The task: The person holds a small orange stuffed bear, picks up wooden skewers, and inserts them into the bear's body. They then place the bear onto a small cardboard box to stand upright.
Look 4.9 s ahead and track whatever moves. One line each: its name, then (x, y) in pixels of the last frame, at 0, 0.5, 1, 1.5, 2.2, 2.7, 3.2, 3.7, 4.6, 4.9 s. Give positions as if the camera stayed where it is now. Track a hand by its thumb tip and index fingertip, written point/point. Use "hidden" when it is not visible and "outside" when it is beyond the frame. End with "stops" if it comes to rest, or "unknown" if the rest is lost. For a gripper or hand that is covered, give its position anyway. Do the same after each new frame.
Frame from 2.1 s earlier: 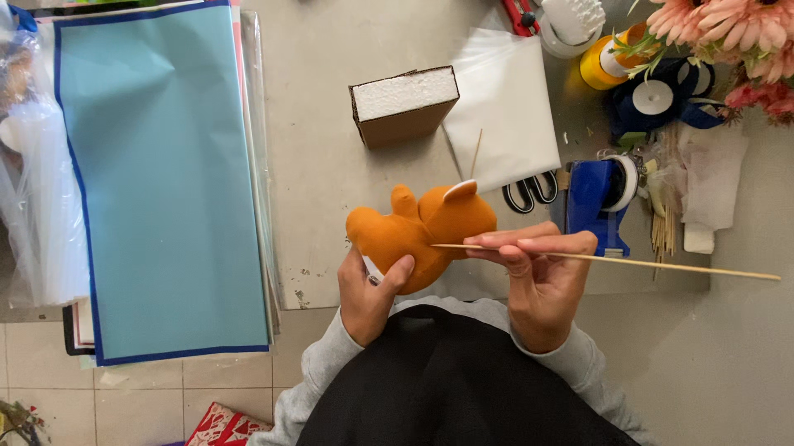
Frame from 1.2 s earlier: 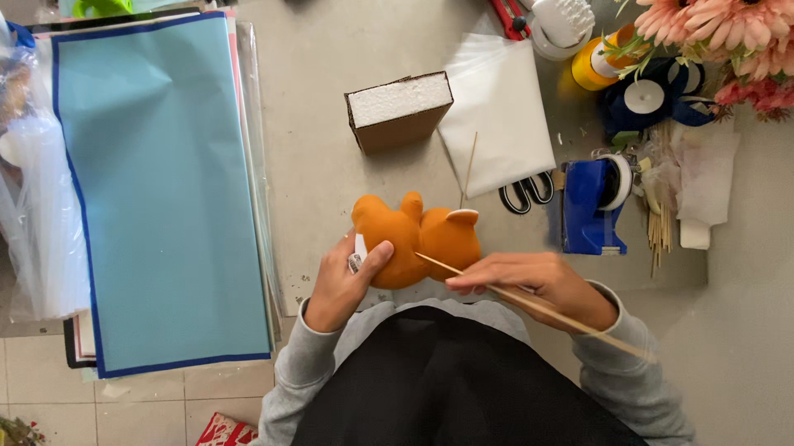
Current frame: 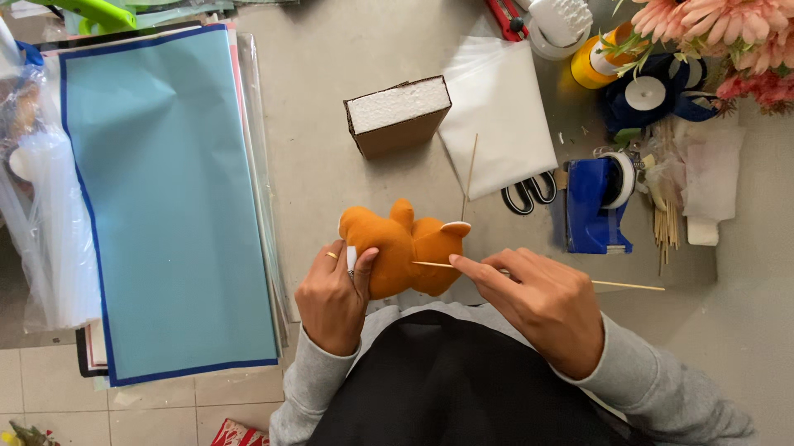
orange stuffed bear: (401, 251) (402, 249) (371, 216) (386, 202) (385, 217) (369, 209) (368, 211) (383, 223) (302, 211) (340, 218)
wooden skewer: (537, 275) (525, 284) (497, 271) (509, 271) (487, 283) (495, 276) (506, 279) (491, 285) (535, 291) (516, 293)
left hand: (374, 261)/(355, 259) (394, 258)/(362, 259) (265, 299)/(340, 225) (415, 247)/(401, 228) (422, 255)/(424, 242) (403, 250)/(383, 221) (408, 250)/(381, 222) (428, 261)/(425, 245) (310, 247)/(293, 192) (364, 257)/(334, 216)
right hand: (477, 272)/(457, 264) (458, 272)/(441, 259) (462, 272)/(448, 259) (465, 264)/(464, 253) (449, 268)/(447, 258) (460, 263)/(455, 255) (461, 263)/(461, 255) (450, 267)/(453, 260) (500, 279)/(497, 274) (458, 281)/(454, 267)

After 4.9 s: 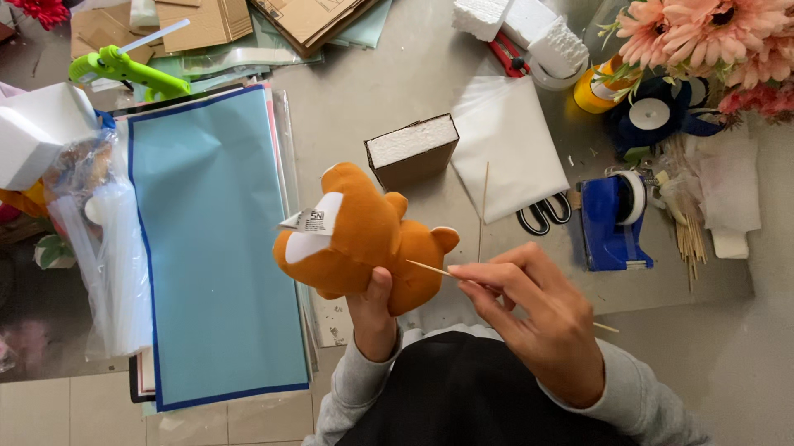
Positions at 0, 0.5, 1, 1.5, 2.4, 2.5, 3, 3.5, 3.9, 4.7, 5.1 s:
orange stuffed bear: (360, 242) (366, 246) (369, 255) (396, 267) (393, 243) (399, 248) (413, 241) (395, 231) (401, 223) (435, 246) (443, 250)
wooden skewer: (512, 296) (514, 295) (539, 302) (510, 311) (501, 305) (499, 305) (522, 294) (493, 295) (506, 280) (510, 283) (516, 284)
left hand: (382, 276)/(355, 241) (403, 288)/(362, 249) (429, 295)/(356, 251) (360, 258)/(460, 246) (424, 263)/(443, 229) (427, 265)/(459, 257) (463, 298)/(454, 268) (375, 273)/(377, 235) (406, 294)/(391, 249) (399, 268)/(398, 262) (397, 272)/(406, 262)
right hand: (460, 288)/(455, 275) (463, 287)/(455, 277) (472, 285)/(459, 270) (453, 285)/(450, 270) (450, 288)/(452, 278) (450, 290)/(450, 280) (458, 270)/(462, 262) (448, 280)/(456, 277) (463, 271)/(474, 268) (474, 281)/(485, 277) (478, 279)/(488, 279)

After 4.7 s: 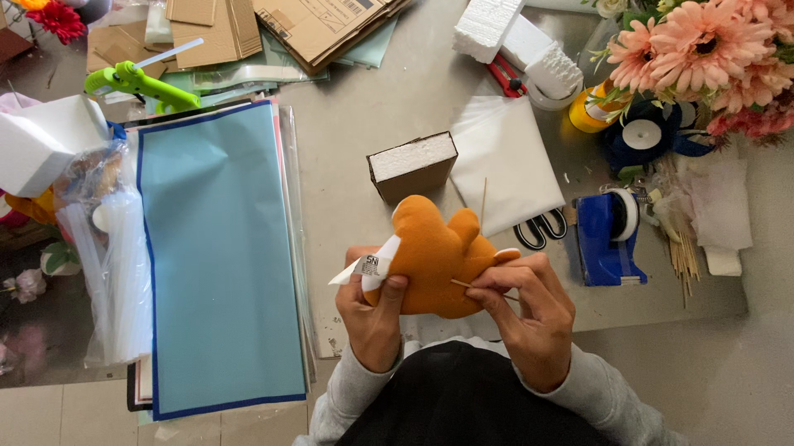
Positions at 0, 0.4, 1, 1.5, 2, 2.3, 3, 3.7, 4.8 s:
orange stuffed bear: (434, 260) (442, 264) (446, 252) (445, 247) (432, 265) (441, 266) (453, 268) (450, 261) (450, 261)
wooden skewer: (506, 296) (512, 297) (512, 302) (511, 304) (501, 311) (506, 312) (504, 311) (494, 303) (492, 288)
left hand: (399, 281)/(398, 275) (397, 285)/(406, 275) (410, 288)/(381, 264) (416, 275)/(383, 277) (409, 295)/(369, 266) (424, 305)/(387, 277) (427, 302)/(412, 290) (424, 291)/(412, 294) (411, 265)/(408, 276)
right hand: (472, 294)/(482, 290) (475, 293)/(485, 293) (465, 289)/(477, 291) (465, 292)/(478, 287) (460, 305)/(468, 298) (467, 302)/(475, 301) (474, 297)/(483, 306) (464, 291)/(474, 298) (449, 278)/(458, 281)

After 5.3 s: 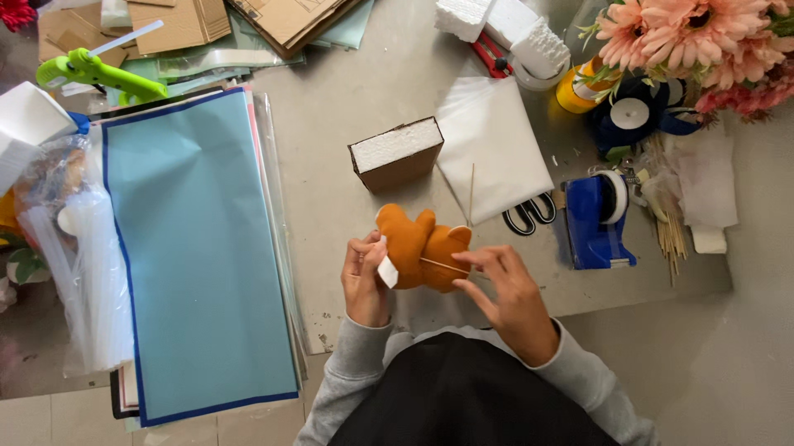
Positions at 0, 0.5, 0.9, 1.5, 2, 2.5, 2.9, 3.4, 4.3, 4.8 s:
orange stuffed bear: (422, 250) (415, 273) (421, 293) (442, 313) (418, 293) (421, 302) (431, 304) (423, 287) (434, 297) (436, 310)
wooden skewer: (465, 271) (453, 283) (448, 303) (420, 320) (404, 301) (395, 307) (378, 307) (376, 303) (377, 312) (371, 323)
left hand: (380, 251)/(374, 263) (381, 277)/(392, 256) (412, 302)/(408, 303) (440, 324)/(439, 320) (399, 300)/(406, 284) (429, 324)/(413, 296) (432, 323)/(423, 314) (409, 302)/(406, 280) (428, 321)/(430, 303) (429, 338)/(430, 322)
right hand: (457, 283)/(461, 265) (477, 290)/(474, 285) (477, 313)/(473, 305) (455, 327)/(448, 319) (484, 287)/(486, 287) (475, 291)/(477, 295) (457, 307)/(453, 301) (479, 283)/(465, 235) (471, 301)/(452, 253) (467, 319)/(451, 272)

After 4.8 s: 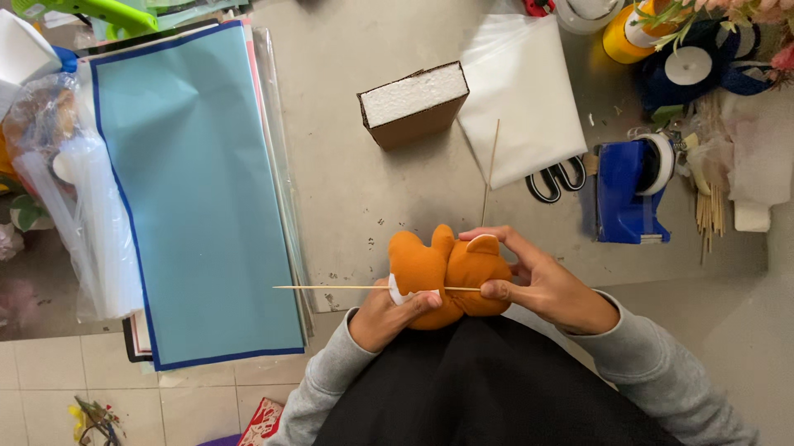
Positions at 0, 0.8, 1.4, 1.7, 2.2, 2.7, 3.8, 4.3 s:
orange stuffed bear: (448, 278) (450, 285) (448, 275) (448, 268) (440, 266) (447, 247) (371, 233) (355, 219)
wooden skewer: (378, 287) (374, 294) (373, 284) (368, 280) (375, 264) (376, 254) (309, 227) (279, 242)
wooden skewer: (488, 186) (488, 186) (488, 186) (488, 186) (488, 186) (488, 186) (490, 193) (516, 233)
left hand: (439, 305)/(440, 289) (444, 314)/(444, 292) (441, 299)/(443, 271) (434, 291)/(425, 271) (374, 260)/(400, 289) (428, 282)/(409, 226) (363, 261)/(314, 226) (382, 258)/(284, 224)
right hand: (481, 291)/(467, 239) (476, 298)/(469, 251) (485, 291)/(472, 243) (474, 283)/(468, 229) (485, 253)/(480, 244) (468, 263)/(474, 216) (475, 227)/(480, 226) (462, 241)/(454, 246)

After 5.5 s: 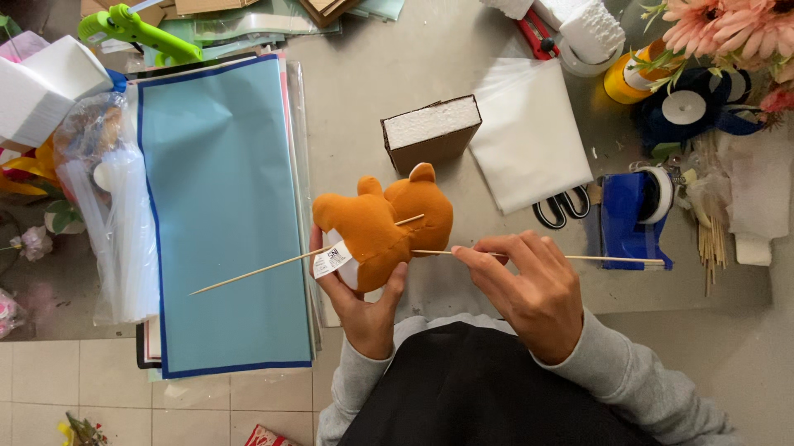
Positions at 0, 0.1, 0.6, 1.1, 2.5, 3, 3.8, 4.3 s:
orange stuffed bear: (381, 228) (388, 230) (406, 229) (407, 251) (386, 253) (409, 257) (440, 233) (438, 232)
wooden skewer: (308, 254) (312, 257) (375, 185) (385, 195) (325, 205) (353, 212) (382, 183) (376, 183)
wooden skewer: (536, 256) (540, 260) (517, 258) (516, 277) (507, 293) (514, 297) (530, 281) (520, 278)
left hand: (410, 269)/(312, 238) (414, 271)/(321, 239) (401, 281)/(370, 231) (423, 271)/(418, 243) (419, 277)/(423, 278) (448, 292)/(455, 304) (431, 251)/(396, 222) (412, 252)/(395, 239)
right hand: (476, 254)/(458, 259) (475, 258)/(457, 258) (462, 253)/(461, 251) (461, 273)/(460, 267) (454, 282)/(456, 280) (455, 282)/(451, 278) (480, 270)/(482, 260) (486, 271)/(485, 267)

